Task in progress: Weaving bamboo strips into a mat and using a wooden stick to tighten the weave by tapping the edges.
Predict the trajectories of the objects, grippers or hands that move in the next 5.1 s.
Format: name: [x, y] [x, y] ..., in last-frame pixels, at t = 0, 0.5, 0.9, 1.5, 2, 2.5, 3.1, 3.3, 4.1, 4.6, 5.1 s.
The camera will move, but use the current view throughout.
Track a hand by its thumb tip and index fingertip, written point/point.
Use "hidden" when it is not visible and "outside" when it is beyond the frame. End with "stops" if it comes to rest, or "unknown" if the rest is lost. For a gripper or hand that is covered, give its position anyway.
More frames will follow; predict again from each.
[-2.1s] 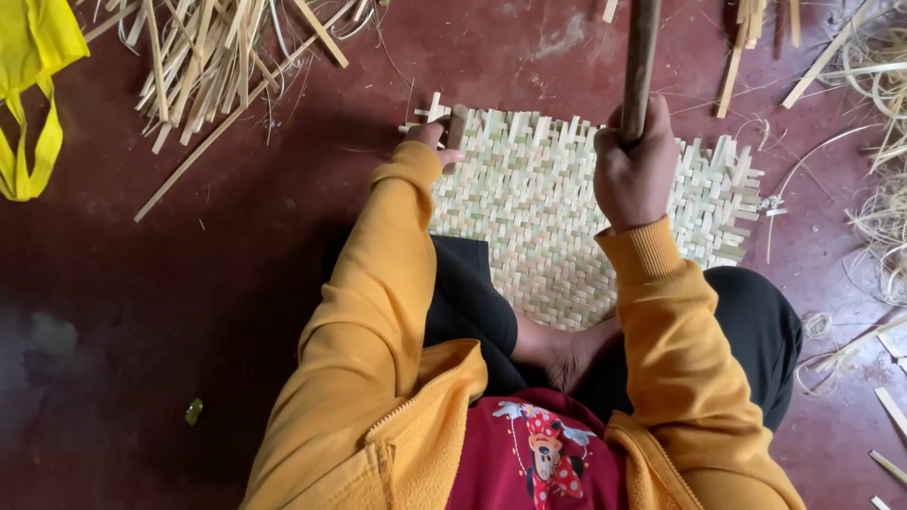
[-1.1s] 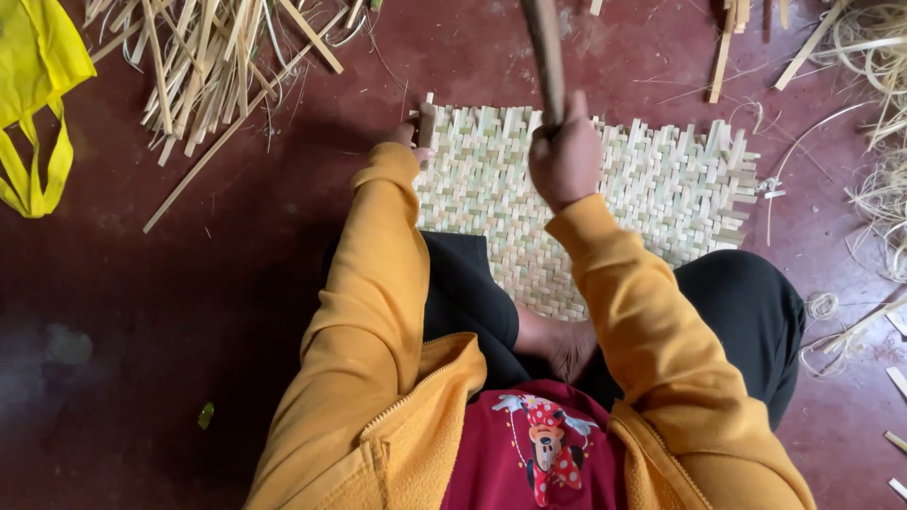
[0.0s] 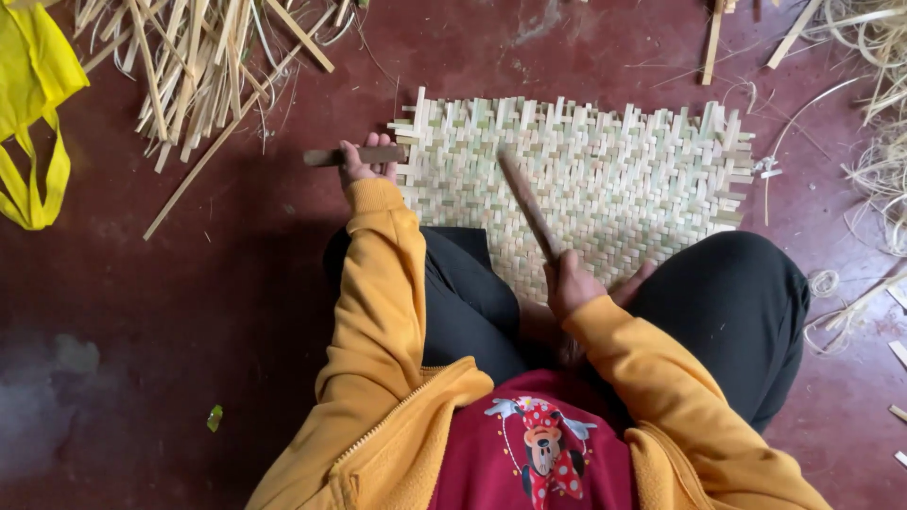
long wooden mallet stick: [530, 210] [499, 215] [503, 227] [583, 240] [630, 210] [654, 226] [578, 205] [562, 226] [545, 210] [520, 212] [457, 203]
short wooden wedge stick: [356, 156] [347, 163] [363, 169] [390, 164] [389, 168] [398, 163] [396, 164] [403, 167] [395, 155] [382, 141] [351, 155]
left hand: [342, 142]/[354, 148] [336, 149]/[353, 150] [369, 149]/[354, 147] [389, 134]/[393, 154] [372, 128]/[384, 142] [386, 122]/[394, 137] [394, 134]/[400, 148] [411, 145]/[398, 143] [390, 133]/[401, 152] [396, 134]/[388, 143] [348, 137]/[349, 144]
right hand: [547, 269]/[567, 263] [520, 273]/[536, 259] [529, 278]/[539, 260] [559, 294]/[576, 283] [592, 264]/[614, 243] [599, 266]/[611, 261] [548, 275]/[558, 276] [546, 275]/[550, 281] [535, 264]/[546, 284] [529, 268]/[541, 257] [488, 248]/[493, 236]

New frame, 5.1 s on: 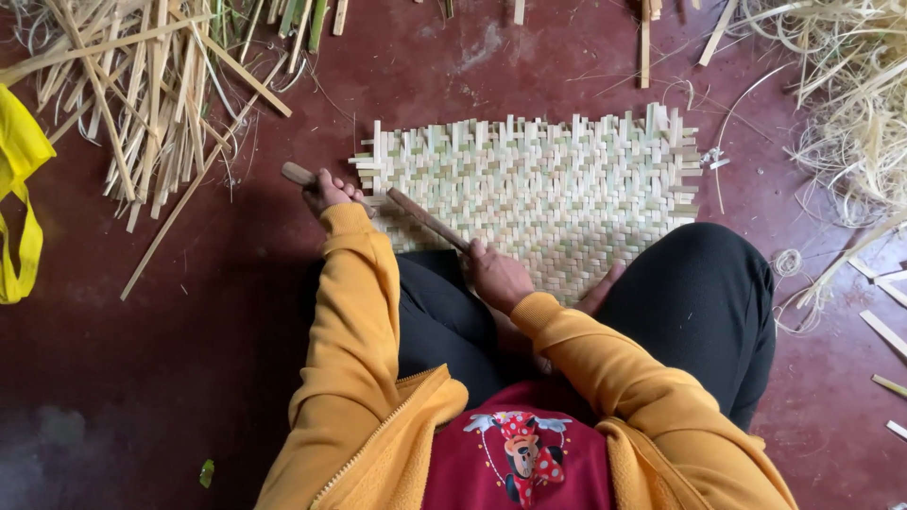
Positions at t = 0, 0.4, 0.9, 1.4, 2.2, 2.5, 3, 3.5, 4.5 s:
long wooden mallet stick: [431, 222] [554, 166] [544, 218] [505, 197] [474, 212] [492, 222] [630, 217] [615, 178] [797, 155]
short wooden wedge stick: [323, 188] [364, 176] [303, 189] [318, 176] [342, 174] [346, 171] [354, 171] [351, 160] [637, 139]
left hand: [318, 172]/[321, 178] [389, 190]/[361, 183] [317, 172]/[303, 188] [308, 158]/[316, 166] [316, 145]/[338, 155] [338, 142]/[347, 159] [343, 137]/[355, 149] [341, 139]/[347, 143] [661, 150]/[643, 129]
right hand: [466, 262]/[470, 250] [532, 236]/[541, 238] [535, 276]/[554, 260] [518, 253]/[534, 253] [505, 263]/[518, 250] [509, 275]/[524, 267] [571, 238]/[576, 251] [570, 226]/[573, 243] [733, 223]/[746, 236]

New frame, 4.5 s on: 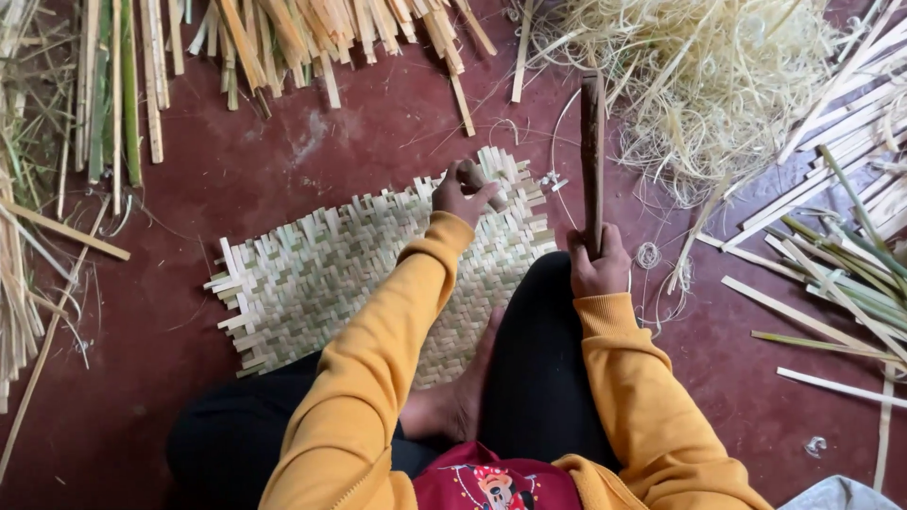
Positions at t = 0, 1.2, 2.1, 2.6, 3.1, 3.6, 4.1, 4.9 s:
long wooden mallet stick: [592, 164] [598, 160] [596, 162] [527, 147] [532, 149] [555, 88] [641, 135] [564, 77]
short wooden wedge stick: [476, 183] [493, 171] [500, 176] [493, 177] [499, 173] [492, 173] [476, 174] [473, 182]
left hand: [499, 186]/[478, 173] [513, 182]/[486, 148] [517, 192]/[497, 157] [513, 184]/[493, 160] [517, 181]/[491, 151] [509, 183]/[497, 162] [499, 181]/[468, 151] [492, 189]/[468, 162]
right hand: [570, 233]/[586, 239] [568, 231]/[583, 239] [567, 233]/[580, 238] [599, 165]/[601, 149] [608, 172]/[611, 159] [609, 171]/[611, 162] [570, 208]/[584, 201] [558, 144]/[576, 108]

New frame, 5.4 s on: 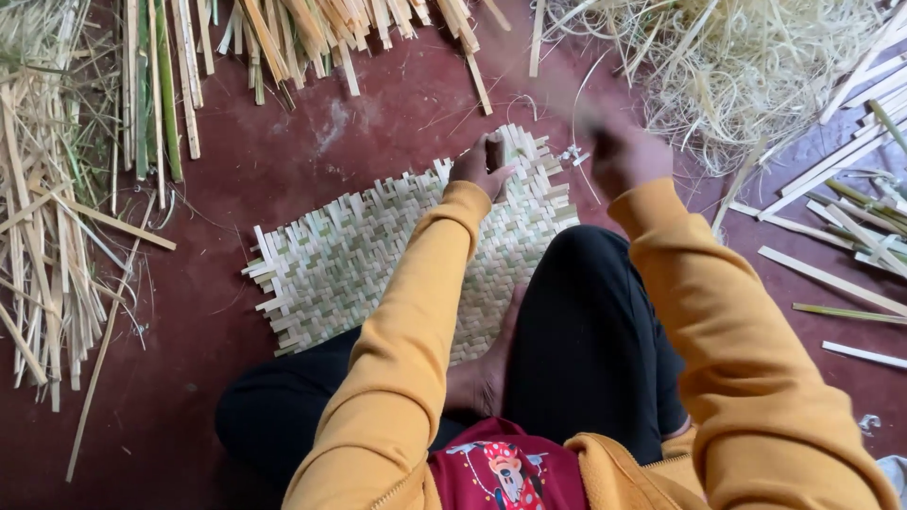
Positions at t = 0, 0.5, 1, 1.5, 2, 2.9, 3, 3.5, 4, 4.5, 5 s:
long wooden mallet stick: [550, 82] [526, 116] [599, 28] [615, 31] [499, 103] [570, 53] [592, 55] [476, 117] [474, 96] [535, 69] [527, 72]
short wooden wedge stick: [495, 160] [500, 162] [471, 166] [473, 167] [478, 165] [451, 175] [454, 177] [456, 175] [454, 167] [432, 184] [435, 183]
left hand: [514, 171]/[489, 143] [519, 174]/[494, 154] [486, 179]/[464, 148] [486, 177]/[469, 146] [497, 177]/[468, 146] [464, 185]/[448, 157] [466, 186]/[446, 157] [468, 185]/[452, 162] [468, 181]/[450, 161] [444, 194]/[437, 174] [450, 194]/[429, 175]
right hand: [606, 141]/[605, 117] [594, 162]/[582, 121] [621, 93]/[634, 61] [651, 102]/[648, 70] [555, 140]/[568, 116] [568, 143]/[604, 67] [575, 143]/[615, 65] [539, 166]/[536, 123] [536, 171]/[531, 123] [540, 144]/[565, 75] [526, 152]/[540, 107]

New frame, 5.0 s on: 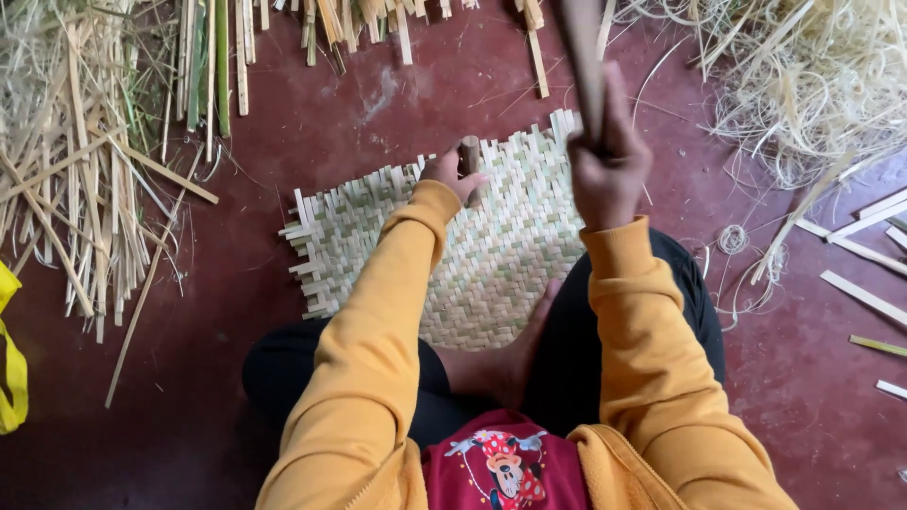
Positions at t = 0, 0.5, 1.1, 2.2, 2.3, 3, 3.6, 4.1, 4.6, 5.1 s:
long wooden mallet stick: [584, 57] [573, 56] [622, 66] [641, 53] [656, 51] [669, 52] [854, 83] [596, 40] [777, 60] [616, 56]
short wooden wedge stick: [471, 164] [444, 176] [442, 171] [459, 167] [462, 169] [486, 158] [494, 156] [507, 179] [514, 157] [502, 160]
left hand: [485, 177]/[466, 155] [471, 190]/[444, 163] [468, 187]/[440, 154] [475, 176]/[456, 154] [475, 176]/[457, 153] [497, 171]/[483, 158] [509, 172]/[492, 149] [520, 186]/[507, 168] [526, 168]/[510, 142] [516, 170]/[504, 143]
right hand: [571, 143]/[592, 98] [559, 137]/[581, 87] [573, 142]/[583, 120] [603, 124]/[610, 122] [609, 123]/[618, 118] [625, 106]/[679, 56] [763, 105]/[847, 66] [625, 139]/[636, 96] [686, 119]/[788, 66] [629, 140]/[658, 74]

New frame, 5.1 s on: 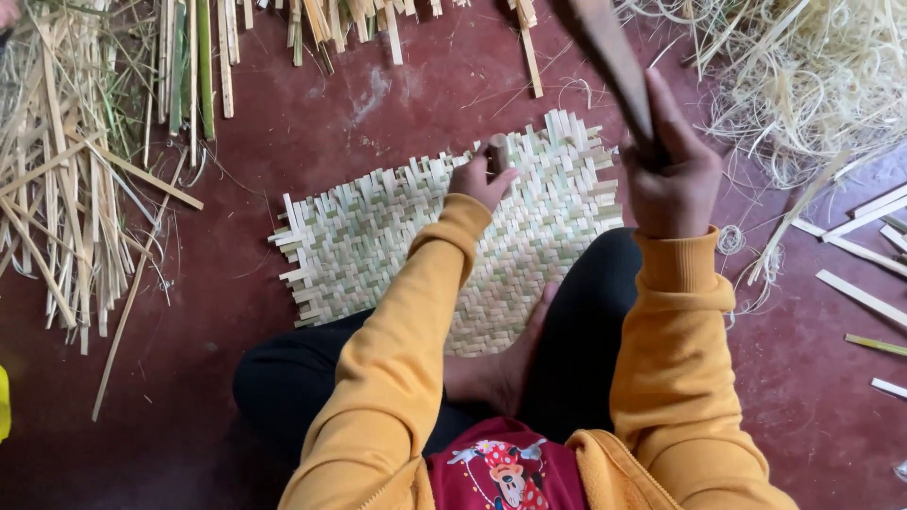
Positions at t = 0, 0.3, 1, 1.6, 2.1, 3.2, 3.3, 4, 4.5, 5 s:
long wooden mallet stick: [612, 60] [706, 60] [634, 60] [521, 134] [554, 121] [498, 131] [541, 81] [613, 82] [570, 75] [473, 116]
short wooden wedge stick: [499, 162] [492, 165] [457, 174] [389, 202] [468, 181] [473, 179] [470, 181] [449, 178] stops
left hand: [513, 172]/[501, 145] [507, 175]/[487, 157] [477, 183]/[467, 184] [402, 207]/[382, 195] [482, 195]/[466, 181] [483, 201]/[467, 177] [482, 198]/[466, 176] [458, 196]/[449, 178] stops
right hand: [626, 143]/[654, 78] [650, 124]/[724, 63] [603, 133]/[634, 82] [544, 217]/[550, 192] [562, 218]/[577, 184] [589, 162]/[555, 125] [587, 159]/[568, 115] [623, 171]/[634, 97] [570, 131]/[562, 94] [558, 168]/[557, 158]

